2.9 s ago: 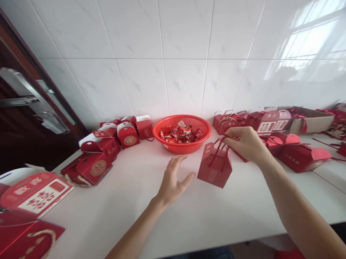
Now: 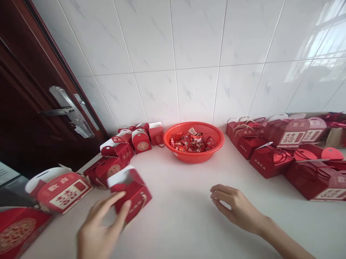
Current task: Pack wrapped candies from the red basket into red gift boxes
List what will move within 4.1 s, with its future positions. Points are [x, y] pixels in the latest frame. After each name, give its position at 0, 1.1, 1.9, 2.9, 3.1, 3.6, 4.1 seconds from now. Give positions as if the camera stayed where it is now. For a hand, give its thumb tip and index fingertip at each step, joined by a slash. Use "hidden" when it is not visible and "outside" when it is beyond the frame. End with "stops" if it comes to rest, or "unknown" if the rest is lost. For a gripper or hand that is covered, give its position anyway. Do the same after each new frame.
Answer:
red gift box with gold emblem and rope handles: [131, 194] [190, 180] [189, 182] [197, 175] stops
handful of red wrapped candies: hidden hidden hidden hidden [198, 140] [195, 132] [199, 131]
left hand: [134, 200]/[132, 191] [173, 177]/[182, 164] [182, 170]/[184, 163] [194, 153]/[198, 152] [200, 143]/[204, 140] [196, 134]/[200, 128] [195, 133]/[199, 126]
right hand: [216, 198]/[211, 202] [203, 173]/[194, 176] [209, 174]/[202, 162] [218, 162]/[212, 160] [221, 146]/[216, 144] [198, 134]/[199, 132] [200, 132]/[202, 130]

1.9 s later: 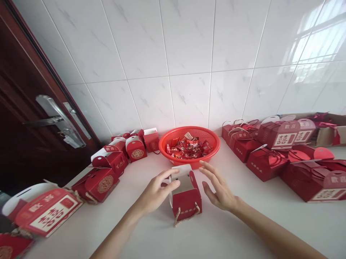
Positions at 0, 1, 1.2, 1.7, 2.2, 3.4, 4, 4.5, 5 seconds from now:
red gift box with gold emblem and rope handles: [185, 194] [195, 186] stops
handful of red wrapped candies: hidden hidden [194, 146] [190, 138] [194, 137] [200, 140] [201, 141] [203, 140] [204, 143]
left hand: [178, 181]/[180, 171] [190, 160]/[194, 159] [197, 149]/[201, 145] [192, 140]/[195, 133] [190, 138]/[195, 132] [192, 136]/[197, 134] [193, 143]/[199, 139] [191, 147]/[195, 143] [193, 167]/[197, 158]
right hand: [206, 183]/[198, 171] [215, 168]/[208, 167] [217, 152]/[212, 150] [194, 140]/[194, 138] [195, 138]/[197, 136] [201, 135]/[203, 134] [198, 138]/[203, 135] [201, 138]/[205, 137] [201, 141]/[203, 138]

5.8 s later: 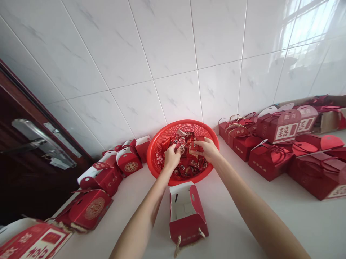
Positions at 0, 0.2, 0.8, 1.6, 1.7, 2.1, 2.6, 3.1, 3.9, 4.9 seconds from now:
handful of red wrapped candies: [197, 146] [197, 146] [198, 145] [199, 144] [200, 143] [199, 143] [199, 144] [200, 141] [199, 145] [162, 187]
red and gold wrapped candy: hidden hidden hidden hidden hidden hidden [178, 143] [175, 140] [175, 202] [175, 202]
left hand: [180, 147]/[181, 145] [181, 146]/[181, 147] [183, 141]/[184, 142] [172, 140]/[175, 140] [172, 143]/[176, 143] [173, 157]/[176, 155] [183, 144]/[180, 145] [177, 144]/[177, 139] [175, 191]/[180, 176] [166, 192]/[166, 196]
right hand: [193, 142]/[195, 139] [194, 140]/[196, 139] [194, 141]/[195, 139] [194, 138]/[196, 137] [194, 137]/[196, 136] [195, 136]/[196, 135] [195, 137]/[196, 136] [195, 135]/[196, 135] [192, 138]/[192, 138] [149, 189]/[152, 191]

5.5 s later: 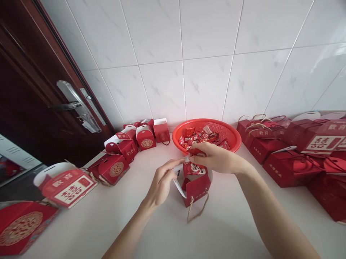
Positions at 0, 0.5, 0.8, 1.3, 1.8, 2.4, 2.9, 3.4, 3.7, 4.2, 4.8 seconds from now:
red gift box with gold emblem and rope handles: [194, 184] [193, 181] [193, 181] [193, 181] [192, 180] [193, 180] [187, 176] [185, 176] [186, 179] [188, 184] [189, 188]
handful of red wrapped candies: [195, 163] [195, 155] [193, 157] [193, 157] [192, 155] [191, 170] [186, 176] hidden hidden hidden hidden
left hand: [175, 174]/[187, 161] [176, 175]/[186, 158] [177, 175]/[186, 158] [177, 175]/[186, 158] [177, 172]/[184, 156] [177, 173]/[183, 155] [172, 169]/[177, 153] [172, 165]/[181, 164] [177, 163]/[182, 164] [177, 164]/[183, 159] [184, 173]/[186, 172]
right hand: [190, 159]/[195, 163] [190, 159]/[193, 162] [187, 165]/[195, 166] [185, 160]/[196, 159] [192, 158]/[190, 157] [193, 166]/[186, 160] [197, 179]/[189, 176] [192, 164]/[185, 162] [191, 164]/[185, 156] [192, 169]/[195, 173] [197, 168]/[198, 173]

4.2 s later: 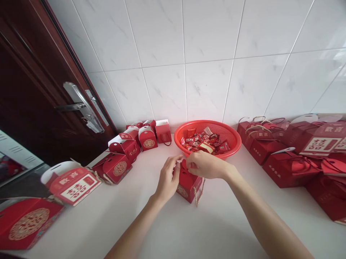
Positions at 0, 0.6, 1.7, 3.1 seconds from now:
red gift box with gold emblem and rope handles: [190, 184] [190, 188] [198, 196] [198, 193]
left hand: [179, 164]/[185, 159] [186, 172]/[188, 172] [195, 177]/[194, 174] [195, 181]/[194, 165]
right hand: [194, 169]/[197, 173] [199, 168]/[200, 172] [219, 192]/[213, 183] [199, 170]/[208, 175]

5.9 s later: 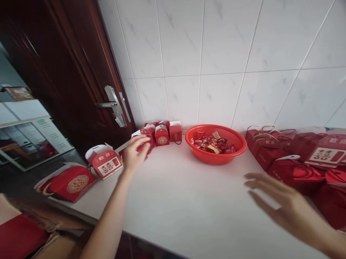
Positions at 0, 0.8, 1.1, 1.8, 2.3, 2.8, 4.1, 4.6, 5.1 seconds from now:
red double-happiness gift box with rope handles: [105, 162] [135, 160] [147, 159] [214, 176] [210, 176] [206, 174] [206, 178] stops
right hand: [252, 193]/[243, 190] [218, 211]/[211, 215] [216, 204]/[210, 204] [233, 168]/[229, 162] [232, 172]/[225, 173] [226, 173]/[223, 175] [211, 134]/[209, 133] [210, 130]/[212, 132] [219, 144]/[218, 142]

